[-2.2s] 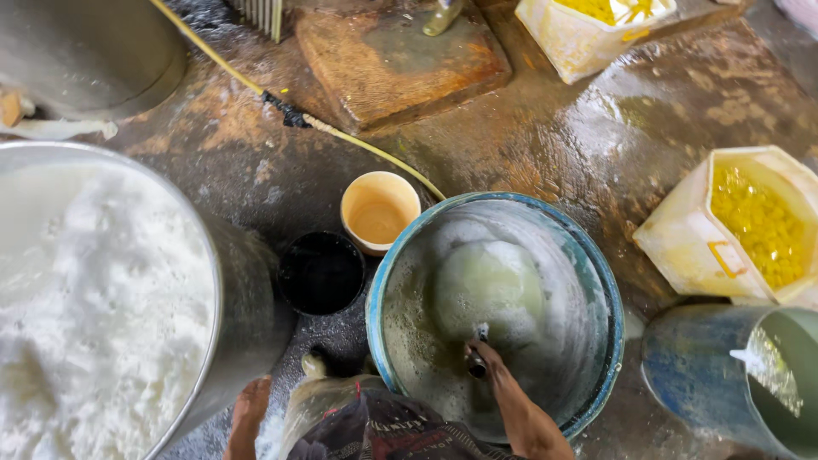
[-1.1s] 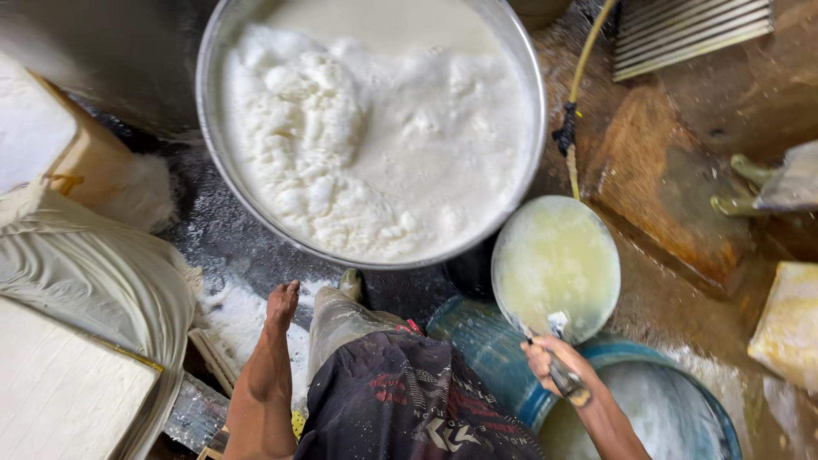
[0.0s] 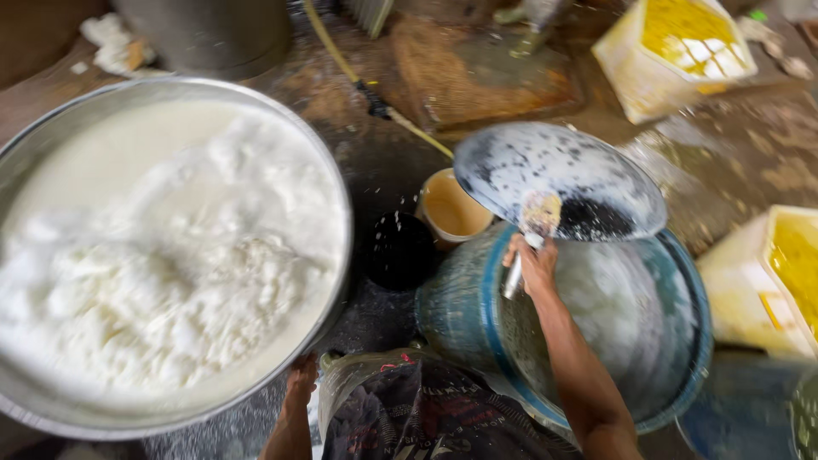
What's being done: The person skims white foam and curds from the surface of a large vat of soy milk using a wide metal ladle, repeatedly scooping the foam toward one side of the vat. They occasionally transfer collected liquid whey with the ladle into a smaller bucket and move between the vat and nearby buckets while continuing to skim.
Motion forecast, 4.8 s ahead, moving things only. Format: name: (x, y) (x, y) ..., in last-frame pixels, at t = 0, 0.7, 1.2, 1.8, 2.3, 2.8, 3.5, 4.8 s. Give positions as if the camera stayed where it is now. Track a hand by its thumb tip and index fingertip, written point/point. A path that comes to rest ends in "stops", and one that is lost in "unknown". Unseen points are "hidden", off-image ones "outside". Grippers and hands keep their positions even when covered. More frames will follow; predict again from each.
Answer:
wide metal ladle: (557, 187) (569, 305) (579, 274) (512, 225) (361, 209) (254, 105) (55, 214) (215, 163)
left hand: (319, 342)/(319, 346) (348, 350)/(344, 363) (344, 344)/(345, 350) (277, 396)/(282, 404) (195, 416)/(214, 409) (243, 382)/(223, 394) (263, 384)/(238, 415) (247, 372)/(225, 381)
right hand: (515, 238)/(520, 236) (545, 338)/(542, 345) (575, 329)/(571, 339) (533, 285)/(530, 296) (397, 255)/(403, 261) (312, 136)/(311, 106) (115, 215)/(103, 202) (249, 157)/(222, 121)

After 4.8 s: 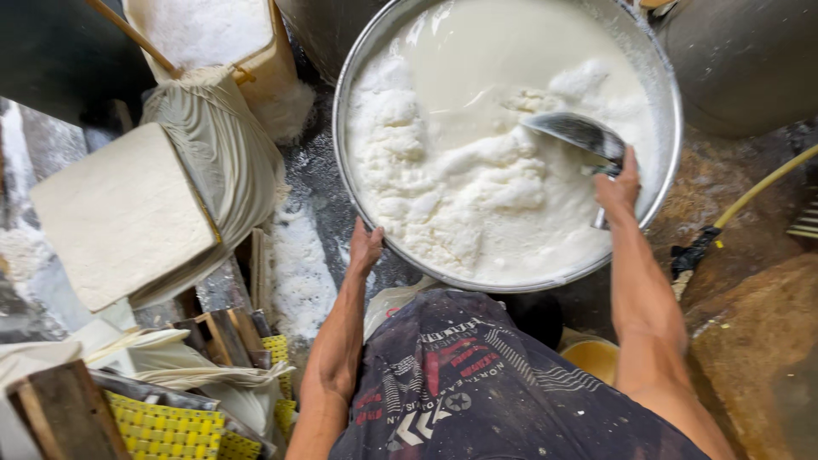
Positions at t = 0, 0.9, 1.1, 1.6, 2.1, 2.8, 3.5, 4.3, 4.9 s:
wide metal ladle: (582, 135) (512, 60) (471, 27) (454, 84) (541, 130) (565, 148) (448, 38) (508, 124) (585, 173)
left hand: (384, 221)/(375, 204) (375, 233)/(362, 217) (373, 237)/(361, 221) (376, 230)/(362, 216) (383, 224)/(372, 207) (383, 225)/(374, 208) (373, 232)/(359, 215) (379, 225)/(368, 210) (382, 224)/(374, 207)
right hand: (597, 166)/(635, 129) (516, 102)/(522, 102) (488, 71)/(505, 54) (477, 104)/(481, 50) (563, 153)/(587, 112) (556, 199)/(559, 206) (467, 81)/(482, 58) (532, 148)/(543, 100) (587, 231)/(626, 210)

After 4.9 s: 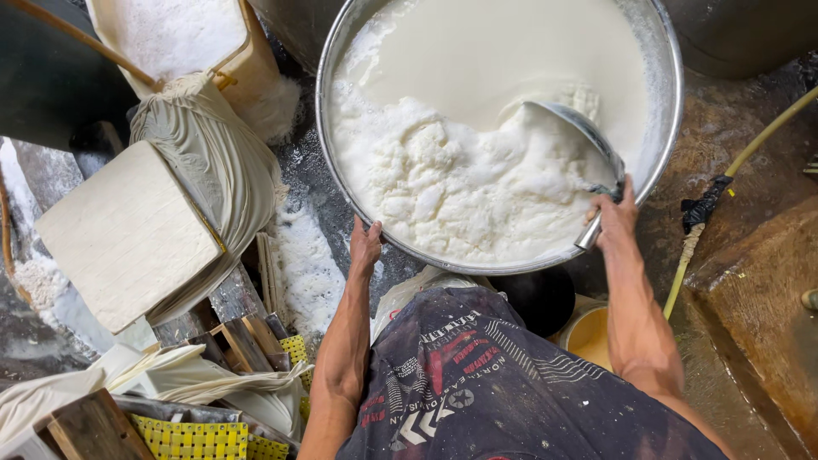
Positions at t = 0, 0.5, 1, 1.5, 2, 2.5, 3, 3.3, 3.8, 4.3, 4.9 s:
wide metal ladle: (583, 138) (512, 76) (421, 17) (462, 80) (553, 106) (562, 122) (486, 32) (431, 5) (467, 68) (540, 113) (515, 202)
left hand: (380, 217)/(370, 200) (375, 222)/(365, 206) (370, 227)/(356, 212) (372, 224)/(354, 213) (379, 217)/(369, 202) (379, 220)/(367, 204) (372, 224)/(361, 210) (369, 225)/(351, 216) (372, 223)/(361, 209) (384, 216)/(377, 212) (391, 216)/(385, 213)
right hand: (591, 198)/(629, 172) (516, 127)/(519, 134) (450, 51)/(463, 18) (490, 97)/(484, 46) (575, 135)/(602, 87) (567, 179)/(586, 160) (497, 79)/(500, 82) (461, 46)/(477, 13) (496, 79)/(495, 49) (549, 131)/(571, 93) (529, 231)/(558, 194)

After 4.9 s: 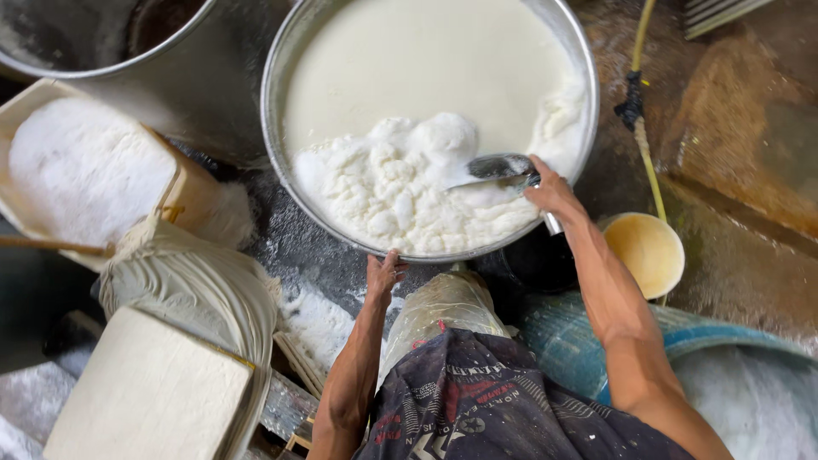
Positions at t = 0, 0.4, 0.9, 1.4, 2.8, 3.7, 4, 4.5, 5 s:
wide metal ladle: (496, 171) (581, 184) (763, 434) (660, 430) (606, 231) (741, 200) (808, 430) (682, 451) (734, 429)
left hand: (396, 243)/(388, 244) (384, 242)/(382, 241) (371, 234)/(376, 238) (460, 278)/(448, 284) (347, 233)/(350, 239) (410, 260)/(407, 273) (472, 264)/(463, 270) (457, 285)/(446, 289) (458, 287)/(450, 290)
right hand: (522, 188)/(526, 145) (630, 281)/(635, 249) (700, 451)/(701, 451) (607, 425)/(603, 429) (595, 306)/(584, 314) (676, 259)/(685, 256) (730, 434)/(730, 436) (615, 431)/(608, 429) (670, 455)/outside

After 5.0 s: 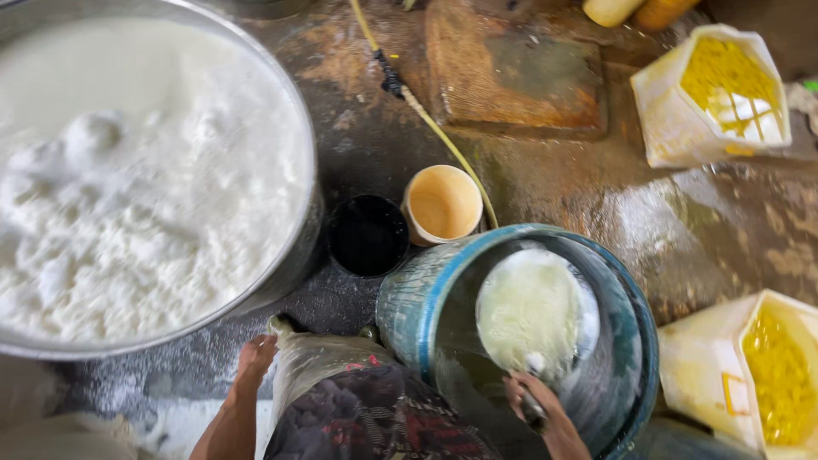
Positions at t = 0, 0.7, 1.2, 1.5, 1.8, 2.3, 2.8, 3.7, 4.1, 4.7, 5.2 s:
wide metal ladle: (537, 317) (415, 228) (287, 175) (266, 79) (170, 65) (27, 134) (24, 212) (209, 105) (200, 116) (26, 133) outside
left hand: (278, 330)/(277, 335) (176, 360)/(181, 369) (114, 385)/(126, 382) (129, 366)/(132, 368) (168, 332)/(143, 343) (172, 343)/(140, 369) (168, 336)/(137, 362) (155, 334)/(126, 341) (158, 337)/(130, 339) (162, 348)/(133, 356) (166, 349)/(137, 365)
right hand: (508, 367)/(516, 387) (434, 302)/(430, 312) (321, 237)/(324, 240) (322, 137)/(326, 120) (225, 97)/(235, 68) (82, 140)/(79, 110) (64, 184)/outside (263, 117)/(249, 74) (254, 149)/(256, 144) (80, 151)/(89, 150) (53, 192)/outside

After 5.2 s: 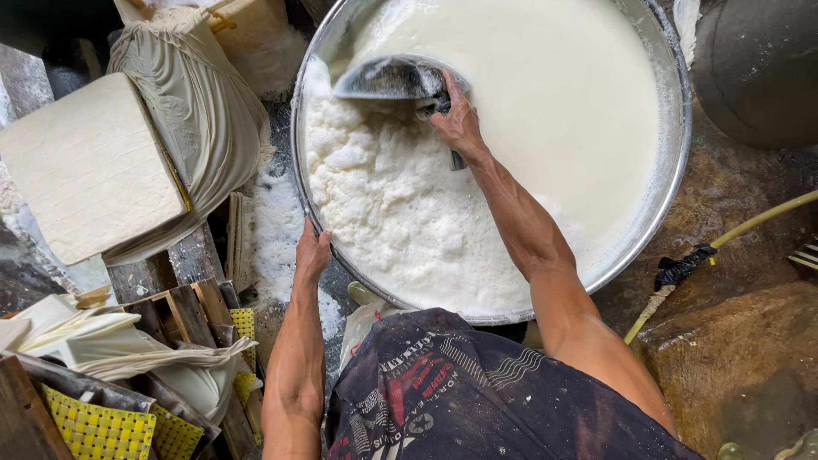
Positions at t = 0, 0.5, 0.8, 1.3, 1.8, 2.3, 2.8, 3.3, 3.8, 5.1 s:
wide metal ladle: (401, 82) (487, 137) (551, 179) (559, 165) (471, 33) (397, 81) (494, 121) (578, 193) (528, 135) (459, 124)
left hand: (329, 229)/(312, 208) (336, 224)/(325, 206) (322, 236)/(326, 225) outside outside outside (367, 197)/(362, 164) (339, 223)/(312, 199) (335, 230)/(309, 205) (336, 231)/(306, 205)
right hand: (432, 111)/(443, 44) (513, 176)/(535, 127) (564, 237)/(608, 206) (543, 228)/(544, 237) (485, 103)/(493, 89) (442, 106)/(447, 55) (514, 154)/(535, 104) (572, 259)/(615, 238) (514, 191)/(517, 203) (483, 157)/(500, 102)

